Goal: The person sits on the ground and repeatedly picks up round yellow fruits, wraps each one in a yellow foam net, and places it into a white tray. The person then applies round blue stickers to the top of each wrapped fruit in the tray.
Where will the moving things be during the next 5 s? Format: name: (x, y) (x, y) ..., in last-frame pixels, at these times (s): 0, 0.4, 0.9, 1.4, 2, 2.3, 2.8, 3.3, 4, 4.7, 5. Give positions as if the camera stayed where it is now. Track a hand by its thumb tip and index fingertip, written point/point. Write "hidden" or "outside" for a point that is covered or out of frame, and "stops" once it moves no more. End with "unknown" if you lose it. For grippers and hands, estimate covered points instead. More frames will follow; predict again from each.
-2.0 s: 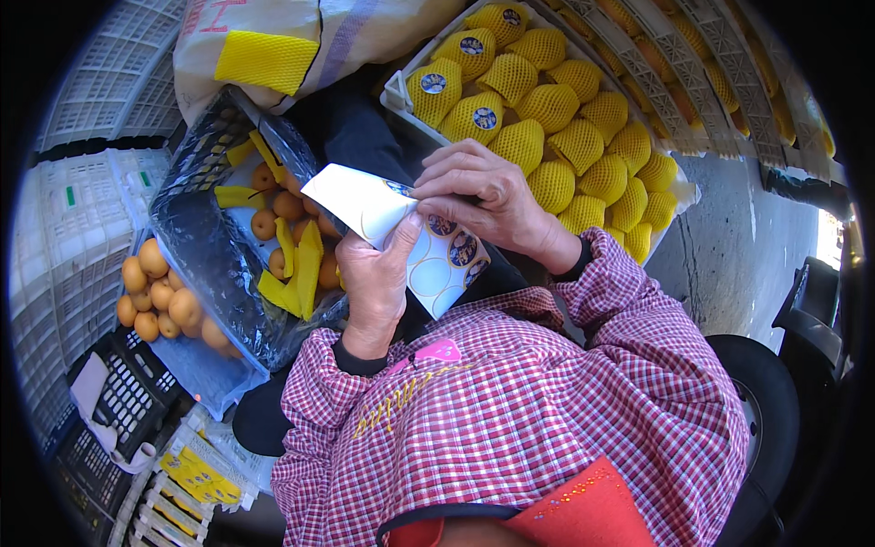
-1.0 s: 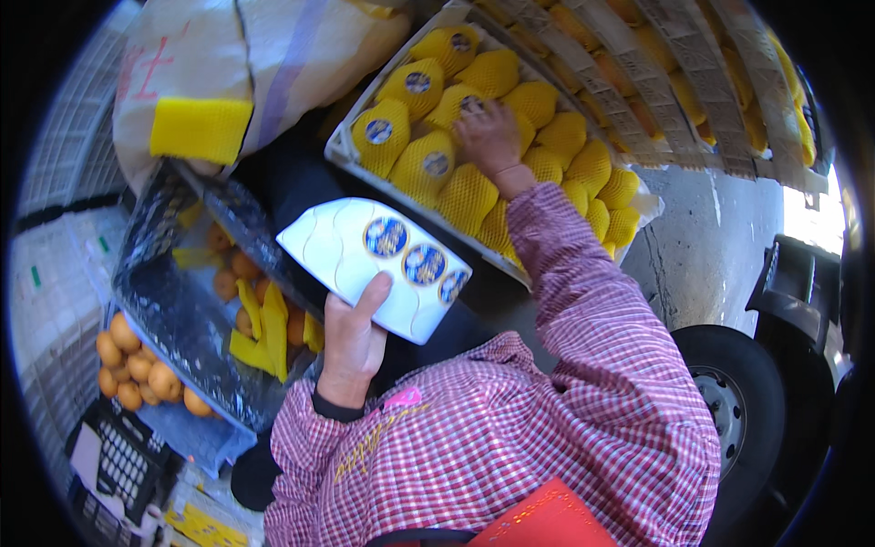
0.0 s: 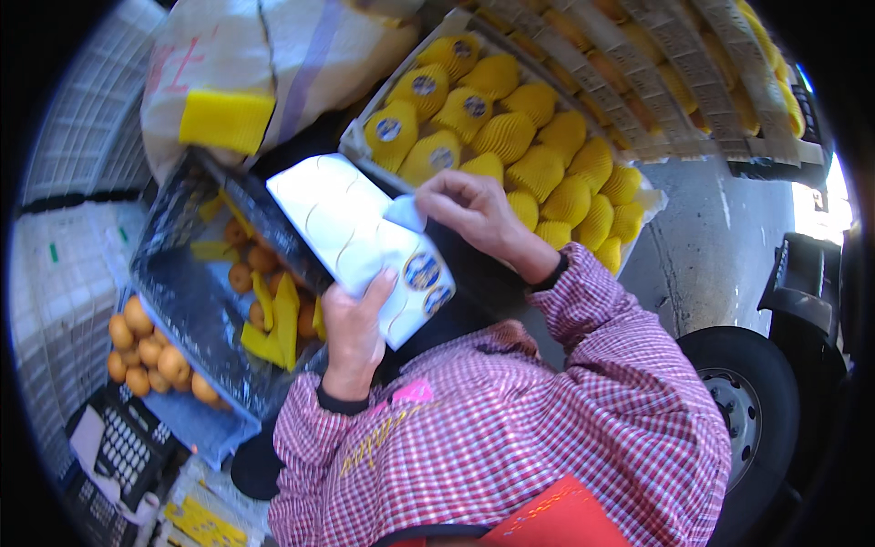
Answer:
white sticker backing sheet: (361, 246) (355, 258) (356, 243) (344, 272) (373, 246) (380, 228) (393, 221) (395, 213) (368, 234) (376, 220) (380, 228)
round blue sticker: (403, 213) (463, 127) (506, 72) stops
round blue sticker: (421, 269) (388, 253) (393, 228) (376, 255) (416, 229) (433, 218) (550, 106) (544, 101) stops
round blue sticker: (437, 298) (421, 284) (429, 249) (416, 283) (443, 266) (450, 256) (438, 255) (436, 231) (427, 257) (513, 149) hidden
left hand: (389, 270)/(382, 250) (354, 261)/(353, 247) (365, 252)/(362, 234) (386, 273)/(370, 246) (414, 257)/(406, 241) (421, 250)/(413, 235) (420, 249)/(417, 249) (422, 247)/(423, 240) (430, 269)/(428, 251) (420, 260)/(421, 253) (420, 262)/(421, 250)
right hand: (429, 198)/(423, 198) (508, 75)/(516, 80) (411, 204)/(396, 189) (401, 269)/(392, 254) (428, 248)/(424, 240) (439, 228)/(435, 229) (548, 110)/(553, 113) (485, 181)/(483, 163) (444, 272)/(434, 255) (517, 152)/(518, 153) (500, 148)/(504, 140)

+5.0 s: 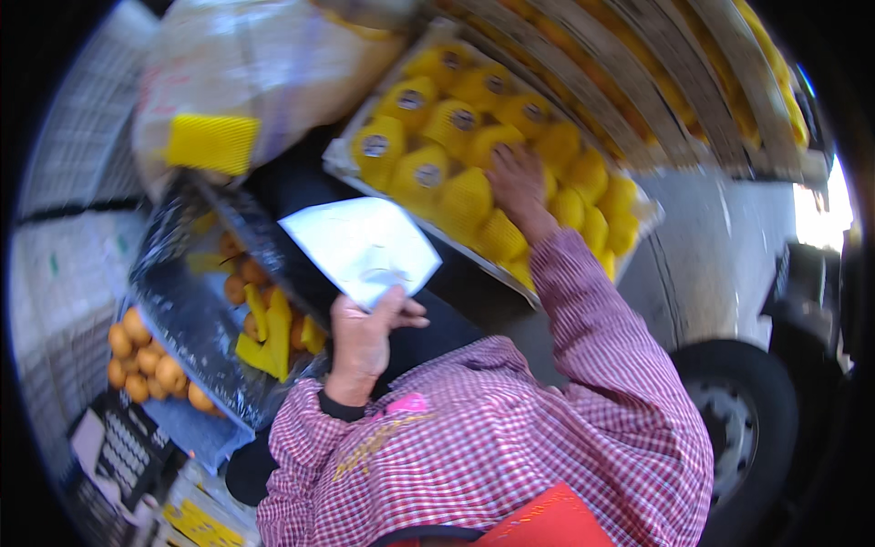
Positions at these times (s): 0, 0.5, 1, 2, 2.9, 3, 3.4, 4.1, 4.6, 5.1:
white sticker backing sheet: (362, 249) (247, 222) (155, 178) (155, 178) (155, 178) (155, 178) (155, 178) (155, 178) (155, 178) hidden
white sheet of blue stickers: hidden hidden hidden (99, 492) (88, 470) (94, 478) (98, 487) (196, 432) (264, 439) (339, 365)
round blue sticker: hidden hidden hidden hidden hidden hidden hidden (155, 420) (201, 419) (320, 317)
round blue sticker: hidden hidden hidden hidden hidden hidden hidden (178, 417) (244, 390) (361, 339)
round blue sticker: hidden hidden hidden hidden hidden hidden hidden (201, 428) (297, 430) (391, 363)
round blue sticker: hidden hidden hidden hidden hidden hidden hidden (221, 439) (323, 443) (406, 382)
round blue sticker: hidden hidden hidden hidden hidden hidden hidden (254, 464) (331, 468) (375, 407)
round blue sticker: hidden hidden hidden hidden hidden hidden hidden hidden (339, 453) (372, 419)
round blue sticker: hidden hidden hidden hidden hidden hidden hidden (240, 455) (318, 461) (358, 390)
round blue sticker: hidden hidden hidden hidden hidden hidden hidden (221, 445) (293, 450) (322, 402)
round blue sticker: hidden hidden hidden hidden hidden hidden hidden (198, 435) (263, 433) (328, 364)
round blue sticker: hidden hidden hidden hidden hidden hidden hidden (175, 432) (216, 418) (291, 330)
left hand: (401, 284)/(403, 271) (289, 348)/(252, 312) (233, 378)/(223, 358) (212, 448)/(205, 441) (207, 434)/(205, 432) (207, 434)/(205, 432) (210, 431)/(208, 428) (175, 434)/(172, 417) (233, 423)/(217, 395) (344, 362)/(330, 327)
right hand: (490, 163)/(495, 155) (161, 274)/(151, 235) (132, 197)/(140, 186) (95, 483)/(88, 477) (87, 479)/(83, 471) (90, 475)/(87, 472) (93, 474)/(90, 473) (283, 469)/(244, 467) (242, 424)/(220, 409) (339, 310)/(336, 298)

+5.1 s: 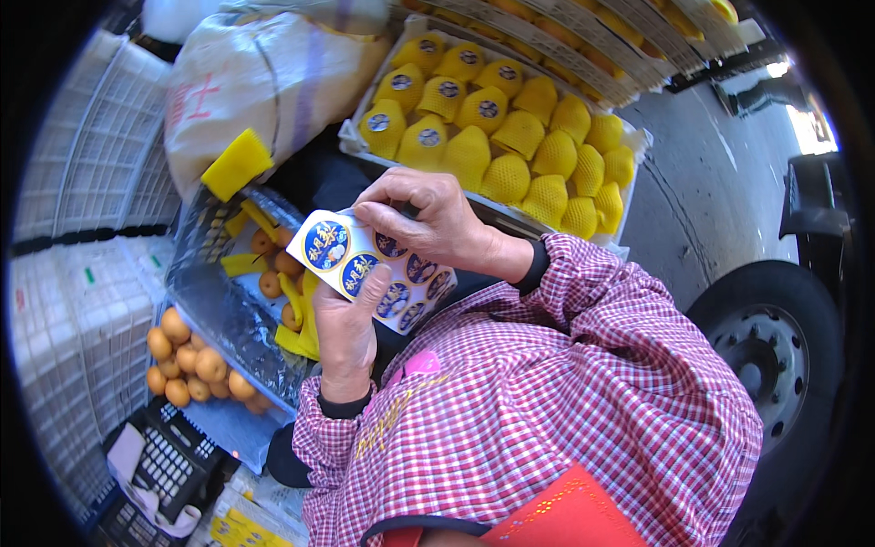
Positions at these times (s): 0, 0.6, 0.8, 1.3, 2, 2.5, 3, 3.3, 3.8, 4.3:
white sheet of blue stickers: (372, 271) (386, 246) (380, 243) (374, 271) (421, 246) (429, 234) (418, 225) (424, 221) (436, 248) (417, 208)
round blue sticker: (350, 213) (469, 153) stops
round blue sticker: (390, 242) (393, 218) (387, 213) (363, 234) (432, 200) (514, 177) stops
round blue sticker: (421, 267) (418, 249) (413, 242) (403, 259) (452, 232) (451, 214) (429, 198) (448, 205) (531, 133) (528, 131)
round blue sticker: (439, 284) (443, 272) (435, 266) (426, 282) (469, 258) (469, 239) (462, 223) (470, 223) (469, 234) (444, 189)
round blue sticker: (412, 316) (419, 314) (421, 313) (418, 321) (433, 302) (443, 290) (450, 278) (451, 281) (454, 297) hidden
round blue sticker: (408, 324) (440, 298) (449, 291) (446, 298) (472, 292) (475, 275) (479, 256) (480, 261) (487, 279) (471, 226)
round blue sticker: (392, 299) (408, 303) (406, 297) (400, 305) (431, 284) (431, 268) (435, 252) (440, 254) (431, 268) (444, 256)
round blue sticker: (358, 320) (388, 279) (387, 274) (382, 282) (413, 254) (412, 234) (409, 223) (419, 221) (406, 235) (412, 221)
round blue sticker: (361, 275) (358, 245) (356, 242) (350, 255) (396, 220) (397, 200) (378, 195) (392, 191) (390, 207) (383, 189)
round blue sticker: (325, 243) (336, 213) (328, 211) (310, 233) (372, 188) (384, 175) (346, 171) (361, 161) (381, 191) (362, 166)
left hand: (376, 268)/(361, 240) (383, 250)/(379, 236) (380, 247)/(375, 232) (375, 257)/(367, 241) (431, 251)/(427, 240) (436, 235)/(430, 225) (437, 226)/(429, 216) (444, 230)/(438, 219) (432, 242)/(427, 229) (442, 235)/(432, 215)
right hand: (366, 209)/(364, 205) (472, 162)/(472, 152) (453, 176)/(448, 160) (387, 253)/(373, 234) (442, 193)/(433, 201) (508, 192)/(507, 182) (449, 225)/(442, 208) (458, 213)/(452, 209) (530, 133)/(535, 128) (453, 191)/(445, 169)

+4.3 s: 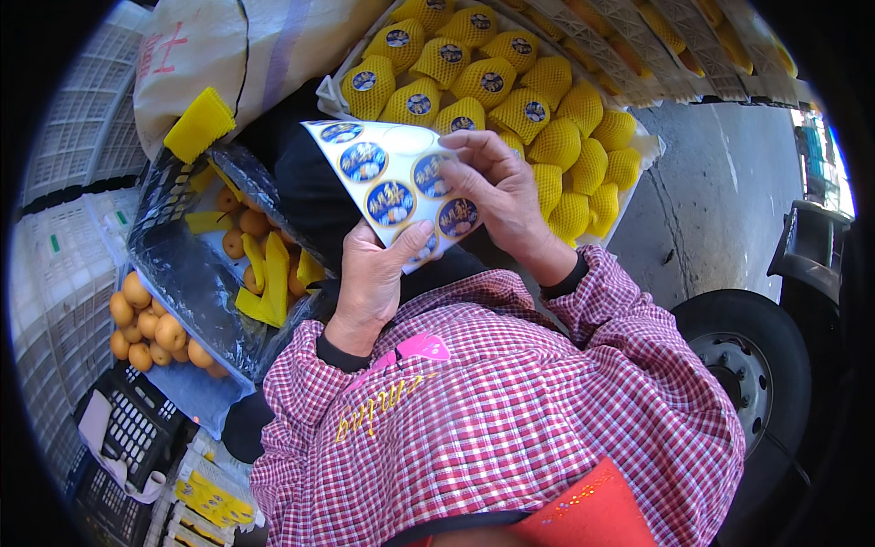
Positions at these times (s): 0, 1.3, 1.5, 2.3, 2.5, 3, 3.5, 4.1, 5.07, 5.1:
white sheet of blue stickers: (399, 189) (418, 195) (425, 191) (417, 196) (381, 207) (358, 253) (412, 232) (432, 211) (413, 255) (415, 255)
round blue sticker: (433, 175) (453, 185) (495, 122) (561, 74) stops
round blue sticker: hidden (420, 218) (417, 216) (372, 213) (355, 212) (294, 210) (421, 149) (596, 109) stops
round blue sticker: (458, 216) (466, 224) (458, 224) (384, 228) (359, 230) (285, 238) (363, 180) (409, 147) (351, 188) (354, 187)
round blue sticker: (422, 246) (409, 181) (405, 180) (390, 205) (385, 212) (370, 236) (437, 202) (466, 182) (427, 221) (429, 220)
round blue sticker: (391, 202) (392, 148) (398, 147) (402, 197) (404, 213) (409, 261) (454, 244) (466, 235) (448, 261) (450, 260)
round blue sticker: (362, 161) hidden hidden hidden hidden (437, 287) (472, 278) (481, 272) (455, 301) (456, 301)
round blue sticker: (340, 133) hidden hidden hidden hidden (452, 306) hidden hidden hidden hidden
left hand: (423, 224)/(415, 197) (429, 216)/(424, 195) (424, 217)/(418, 195) (415, 246)/(412, 229) (361, 226)/(338, 195) (337, 233)/(321, 200) (394, 207)/(384, 181) (419, 186)/(412, 170) (366, 210)/(361, 191) (368, 209)/(363, 189)
right hand: (444, 176)/(438, 147) (457, 182)/(448, 185) (507, 121)/(501, 122) (459, 158)/(444, 125) (417, 196)/(418, 187) (350, 217)/(339, 190) (417, 155)/(409, 160) (593, 106)/(596, 111) (381, 201)/(370, 181) (384, 199)/(374, 180)

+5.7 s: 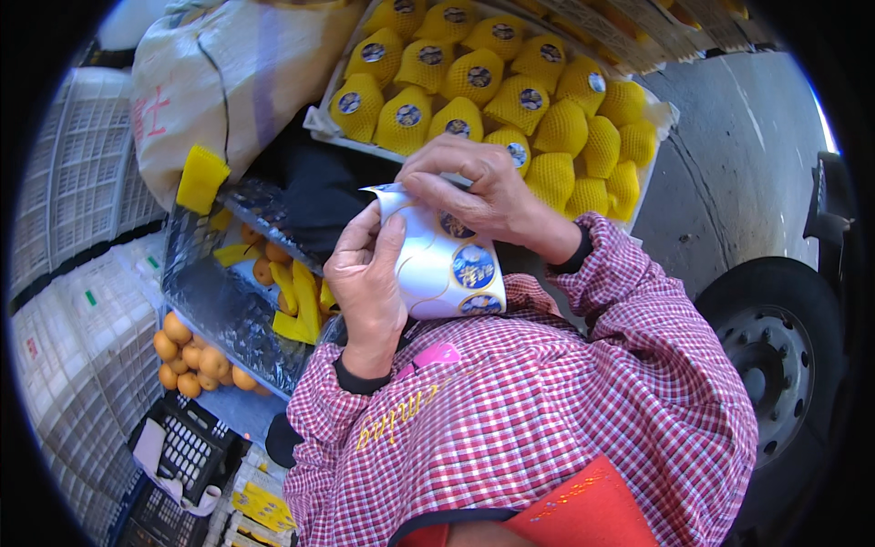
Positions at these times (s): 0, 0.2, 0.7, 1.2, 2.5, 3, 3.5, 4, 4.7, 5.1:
white sheet of blue stickers: (440, 257) (422, 252) (417, 246) (386, 257) (437, 266) (387, 272) (409, 272) (444, 254) (430, 253) (401, 263)
round blue sticker: (387, 187) (478, 119) (568, 123) stops
round blue sticker: (458, 223) (440, 221) (428, 216) (399, 221) (552, 174) (557, 180) stops
round blue sticker: (473, 267) (457, 269) (450, 260) (426, 269) (479, 277) (408, 257) (443, 261) (486, 226) (593, 204) (593, 204)
round blue sticker: (479, 304) (471, 306) (471, 298) (452, 301) (487, 310) (443, 286) (464, 284) (490, 275) (459, 242) (439, 247)
round blue sticker: hidden hidden hidden hidden hidden (460, 307) (474, 306) (484, 307) (475, 278) (467, 279)
left hand: (393, 219)/(384, 198) (381, 226)/(378, 211) (367, 225)/(374, 208) (392, 259)/(386, 229) (461, 299)/(448, 250) (414, 271)/(407, 243) (438, 269)/(431, 247) (469, 283)/(463, 261) (449, 268)/(441, 237) (444, 273)/(433, 241)
right hand: (412, 185)/(406, 181) (501, 117)/(489, 122) (552, 139)/(563, 124) (392, 203)/(380, 163) (548, 190)/(549, 174) (435, 272)/(424, 251) (452, 263)/(450, 249) (507, 216)/(498, 219) (520, 232)/(519, 210) (462, 271)/(454, 252)

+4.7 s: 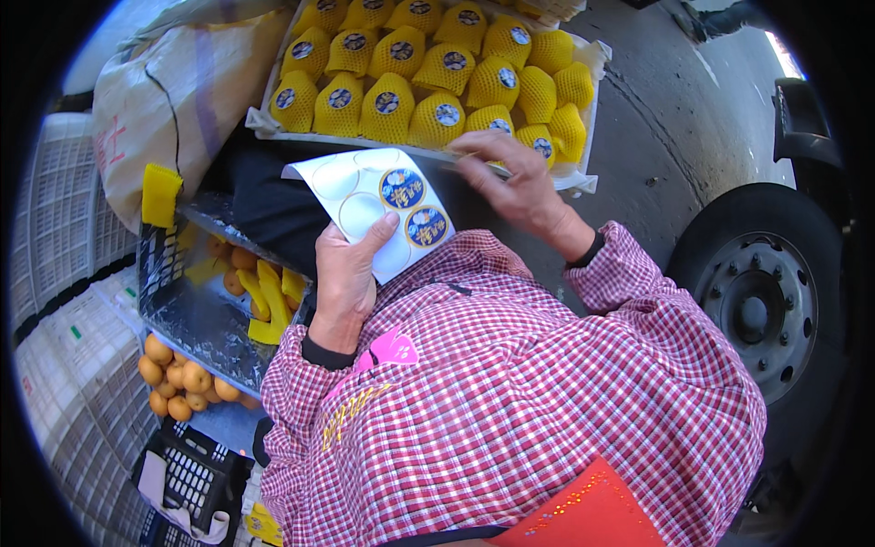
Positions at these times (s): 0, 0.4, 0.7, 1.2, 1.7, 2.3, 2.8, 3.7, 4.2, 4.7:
white sheet of blue stickers: (376, 208) (341, 220) (342, 203) (386, 190) (368, 172) (307, 191) (362, 169) (265, 178) (137, 255) (117, 431)
round blue sticker: (401, 189) (377, 191) (396, 199) (565, 95) (553, 85) (553, 85) (553, 85) hidden hidden hidden
round blue sticker: (427, 227) (416, 225) (424, 226) (423, 205) (409, 172) (388, 199) (555, 63) hidden hidden hidden
left hand: (396, 218)/(386, 192) (388, 221)/(376, 194) (398, 224)/(388, 199) (390, 196)/(392, 192) (395, 198)/(392, 187) (384, 210)/(385, 191) (384, 208)/(384, 196) (351, 228)/(314, 194) (250, 374)/(217, 364) (237, 403)/(224, 385)
right hand: (467, 175)/(461, 153) (406, 215)/(395, 197) (410, 207)/(406, 196) (560, 90)/(566, 97) (469, 134)/(463, 113) (401, 202)/(398, 194) (562, 60)/(565, 66) (291, 155)/(284, 150) (120, 259)/(115, 243) (146, 442)/(151, 437)

